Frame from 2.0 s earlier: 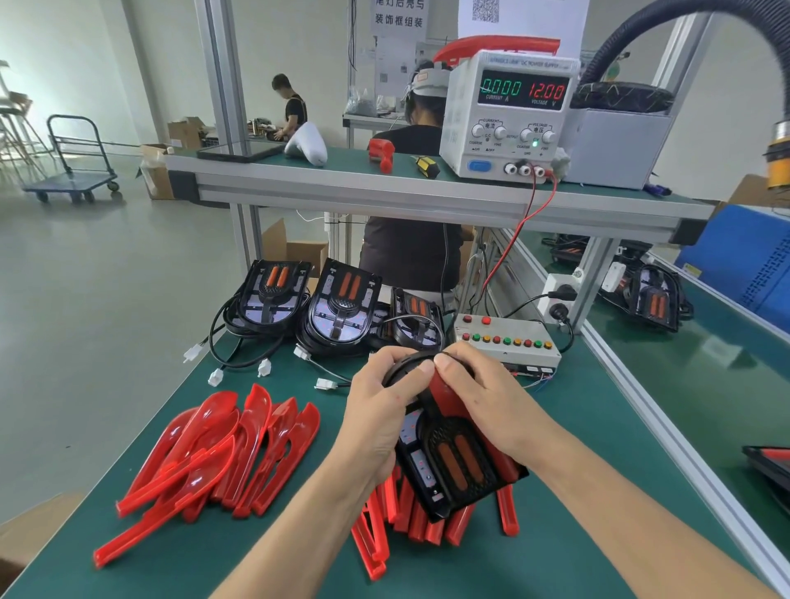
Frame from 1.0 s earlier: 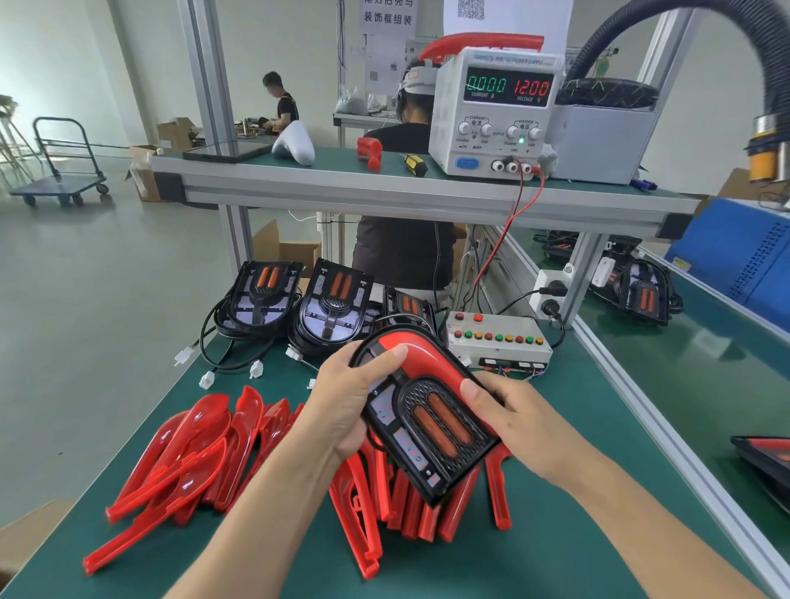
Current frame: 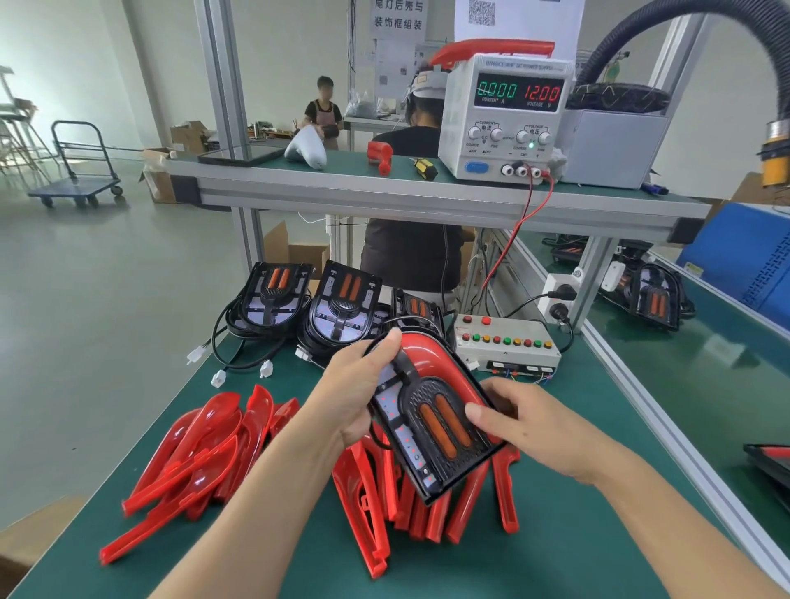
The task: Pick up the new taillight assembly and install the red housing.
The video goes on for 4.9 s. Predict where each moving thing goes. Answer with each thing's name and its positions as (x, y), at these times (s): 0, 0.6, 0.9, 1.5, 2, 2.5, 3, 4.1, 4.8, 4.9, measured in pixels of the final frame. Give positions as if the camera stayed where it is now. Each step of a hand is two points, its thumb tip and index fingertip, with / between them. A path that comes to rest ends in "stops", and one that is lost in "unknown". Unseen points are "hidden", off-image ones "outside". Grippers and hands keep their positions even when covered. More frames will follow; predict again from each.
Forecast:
black taillight assembly with cable: (432, 414) (488, 371) (469, 382) (447, 397) (431, 398) (424, 398) (425, 402) (420, 402) (416, 393) (416, 394)
curved red housing piece: (281, 422) (281, 422) (263, 436) (290, 442) (345, 380) (384, 374) (395, 380) (387, 401) (379, 394) (378, 395)
left hand: (399, 333)/(412, 357) (279, 393)/(276, 405) (317, 449)/(300, 435) (306, 401)/(302, 408) (357, 353)/(361, 359) (387, 359)/(374, 340) (395, 380)/(368, 339) (388, 383)/(412, 381) (387, 384)/(403, 377) (387, 384)/(401, 380)
right hand: (466, 399)/(460, 416) (516, 389)/(507, 429) (496, 398)/(487, 437) (477, 410)/(462, 428) (461, 413)/(457, 436) (452, 421)/(450, 431) (454, 422)/(454, 434) (450, 409)/(467, 382) (388, 454)/(407, 454) (389, 455)/(408, 455)

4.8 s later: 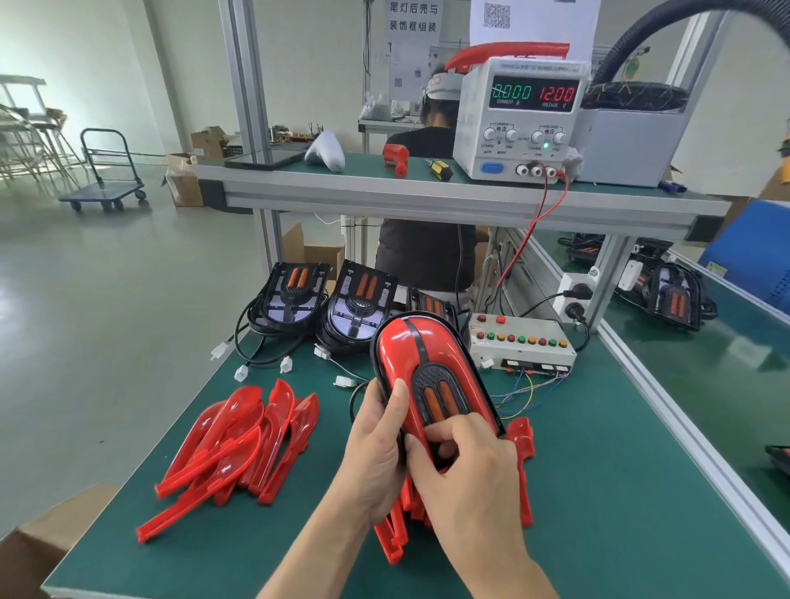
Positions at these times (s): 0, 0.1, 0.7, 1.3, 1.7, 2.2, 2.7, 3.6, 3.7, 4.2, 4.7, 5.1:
black taillight assembly with cable: (432, 387) (431, 387) (428, 386) (423, 391) (425, 392) (412, 381) (425, 379) (432, 385) (430, 389) (429, 393) (428, 398) (438, 385)
curved red housing piece: (400, 379) (399, 380) (398, 376) (392, 384) (393, 385) (379, 384) (391, 380) (391, 387) (387, 393) (387, 398) (387, 402) (399, 389)
left hand: (404, 376)/(419, 372) (404, 377)/(417, 374) (403, 379)/(412, 376) (405, 389)/(412, 380) (404, 390)/(413, 383) (383, 369)/(400, 361) (396, 373)/(409, 368) (357, 332)/(414, 344) (366, 321)/(414, 341) (379, 331)/(411, 343) (382, 341)/(411, 349) (396, 345)/(419, 350)
right hand: (404, 445)/(423, 444) (405, 445)/(424, 445) (402, 448)/(423, 447) (399, 452)/(418, 453) (405, 457)/(428, 459) (459, 431)/(458, 469) (414, 423)/(408, 435) (406, 436)/(407, 454) (401, 440)/(405, 461) (401, 447)/(401, 472) (401, 454)/(401, 480) (413, 440)/(410, 464)

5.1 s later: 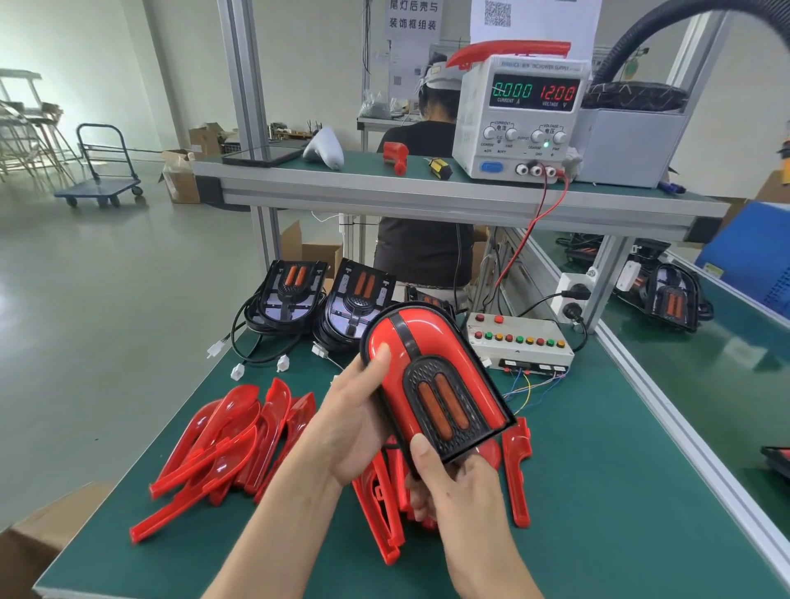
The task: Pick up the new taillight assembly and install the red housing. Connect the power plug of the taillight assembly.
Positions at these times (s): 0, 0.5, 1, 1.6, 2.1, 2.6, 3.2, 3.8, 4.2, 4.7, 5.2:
black taillight assembly with cable: (436, 385) (444, 381) (444, 376) (466, 386) (621, 399) (630, 488) (633, 494) (640, 506) stops
curved red housing piece: (396, 389) (403, 382) (401, 378) (424, 381) (594, 375) (593, 472) (597, 476) (613, 477) stops
white test connector with colored wires: (486, 362) (486, 362) (486, 362) (486, 362) (486, 362) (486, 362) (486, 362) (502, 359) (512, 357) (525, 355) (542, 367)
left hand: (394, 345)/(417, 350) (419, 387)/(424, 373) (423, 404)/(420, 378) (440, 394)/(453, 359) (344, 373)/(351, 394) (372, 362)/(367, 381) (380, 341)/(380, 364) (557, 384)/(549, 388) (476, 375)/(477, 367) (516, 363)/(510, 362) (529, 371)/(530, 364)
right hand: (411, 440)/(408, 465) (422, 437)/(413, 453) (423, 440)/(418, 438) (499, 384)/(482, 372) (615, 406)/(628, 393) (654, 492)/(656, 524) (659, 492)/(669, 520) (543, 332)/(532, 335) (595, 330)/(582, 373) (587, 347)/(571, 372) (570, 356)/(582, 393)

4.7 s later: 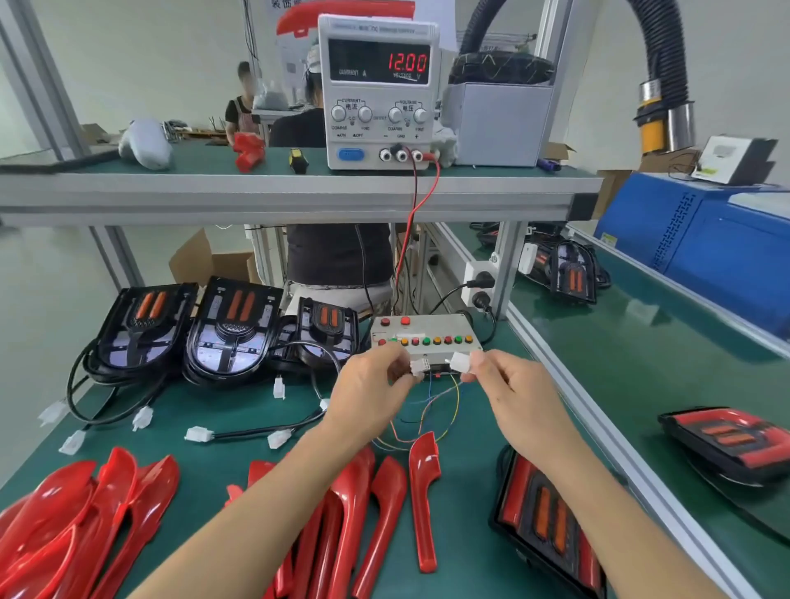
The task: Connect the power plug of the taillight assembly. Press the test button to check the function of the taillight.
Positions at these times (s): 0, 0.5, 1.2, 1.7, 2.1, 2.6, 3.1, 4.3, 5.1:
black taillight assembly with cable: (549, 519) (549, 519) (549, 519) (549, 519) (549, 519) (538, 503) (496, 468) (503, 450) (503, 448)
curved red housing piece: (515, 497) (515, 497) (515, 497) (515, 497) (515, 497) (505, 483) (460, 457) (471, 437) (471, 435)
white test connector with colored wires: (420, 366) (434, 381) (440, 387) (435, 388) (413, 378) (407, 381) (431, 410) hidden hidden
left hand: (412, 377)/(404, 377) (421, 387)/(420, 380) (430, 390)/(429, 386) (427, 395)/(425, 395) (406, 387)/(402, 389) (399, 390)/(396, 392) (416, 409)/(414, 403) (403, 357)/(399, 332) (397, 369)/(403, 335)
right hand: (475, 352)/(463, 383) (458, 366)/(477, 404) (450, 371)/(483, 405) (444, 373)/(472, 406) (658, 523)/(633, 551) (564, 523)/(545, 537) (532, 504)/(523, 473) (535, 485)/(533, 454) (535, 480)/(534, 451)

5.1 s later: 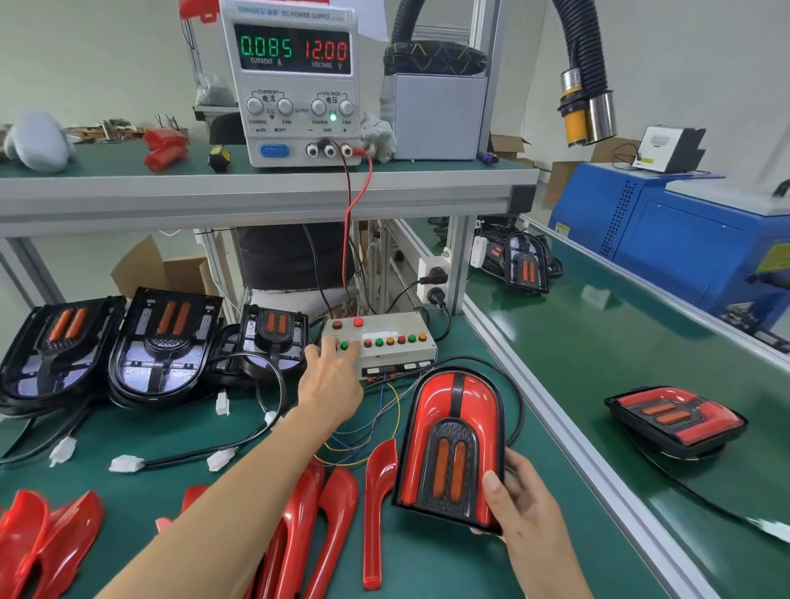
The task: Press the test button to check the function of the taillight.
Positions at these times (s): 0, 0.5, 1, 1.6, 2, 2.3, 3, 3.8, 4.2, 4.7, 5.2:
black taillight assembly with cable: (451, 450) (451, 449) (452, 451) (454, 449) (452, 448) (452, 448) (462, 444) (464, 481) (460, 491) stops
curved red housing piece: (416, 440) (417, 439) (418, 440) (418, 439) (418, 438) (418, 438) (427, 432) (430, 474) (426, 484) stops
white test connector with colored wires: hidden hidden hidden hidden hidden hidden hidden (350, 397) (378, 388) (380, 398) (385, 399)
left hand: (347, 374)/(353, 338) (349, 373)/(353, 339) (346, 369)/(352, 337) (390, 364)/(401, 336) (400, 366)/(409, 333) (400, 367)/(409, 333) (407, 357)/(407, 347) (341, 402)/(330, 392) (378, 399)/(370, 385) (371, 393)/(380, 395) (386, 385)/(387, 425)
right hand: (483, 480)/(484, 449) (483, 485)/(482, 451) (484, 485)/(484, 452) (479, 482)/(482, 449) (481, 483)/(483, 451) (482, 484)/(485, 450) (492, 476)/(488, 448) (504, 475)/(491, 482) (429, 407)/(428, 377) (376, 409)/(384, 399) (382, 408)/(391, 397)

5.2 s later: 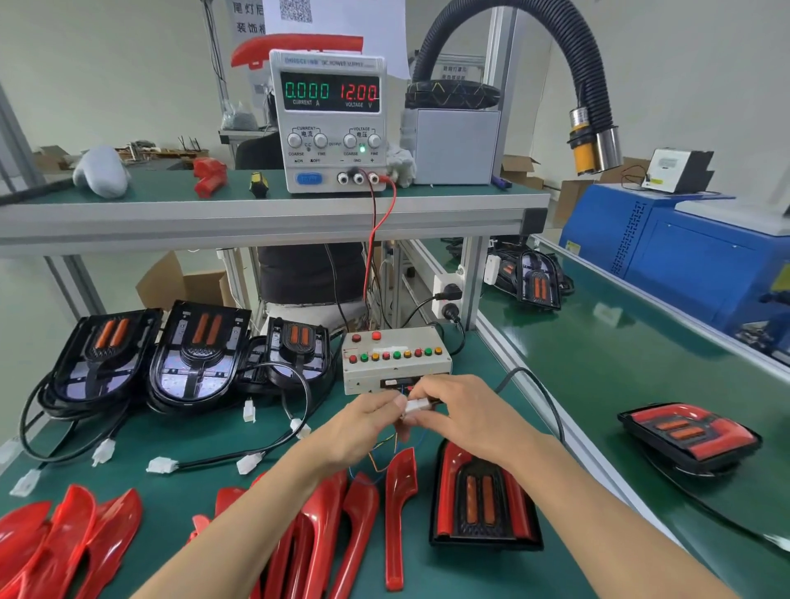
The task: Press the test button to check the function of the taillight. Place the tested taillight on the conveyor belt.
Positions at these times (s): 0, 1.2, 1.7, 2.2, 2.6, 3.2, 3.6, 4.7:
black taillight assembly with cable: (481, 494) (481, 494) (489, 493) (533, 494) (631, 579) outside (786, 511) hidden
curved red housing piece: (447, 489) (447, 489) (457, 460) (492, 462) (576, 534) (729, 496) (743, 483) hidden
white test connector with colored wires: (409, 406) (382, 384) (377, 389) stops
left hand: (409, 394)/(410, 431) (387, 381)/(383, 376) (469, 473)/(434, 479) (492, 468)/(479, 502) (608, 564)/(568, 538) (717, 534)/(715, 544) outside (180, 440)/(187, 451)
right hand: (404, 415)/(412, 406) (558, 420)/(542, 427) (563, 549)/(548, 516) (576, 593)/(548, 578) outside/(575, 594) outside (789, 514)/outside (400, 558)/(393, 549)

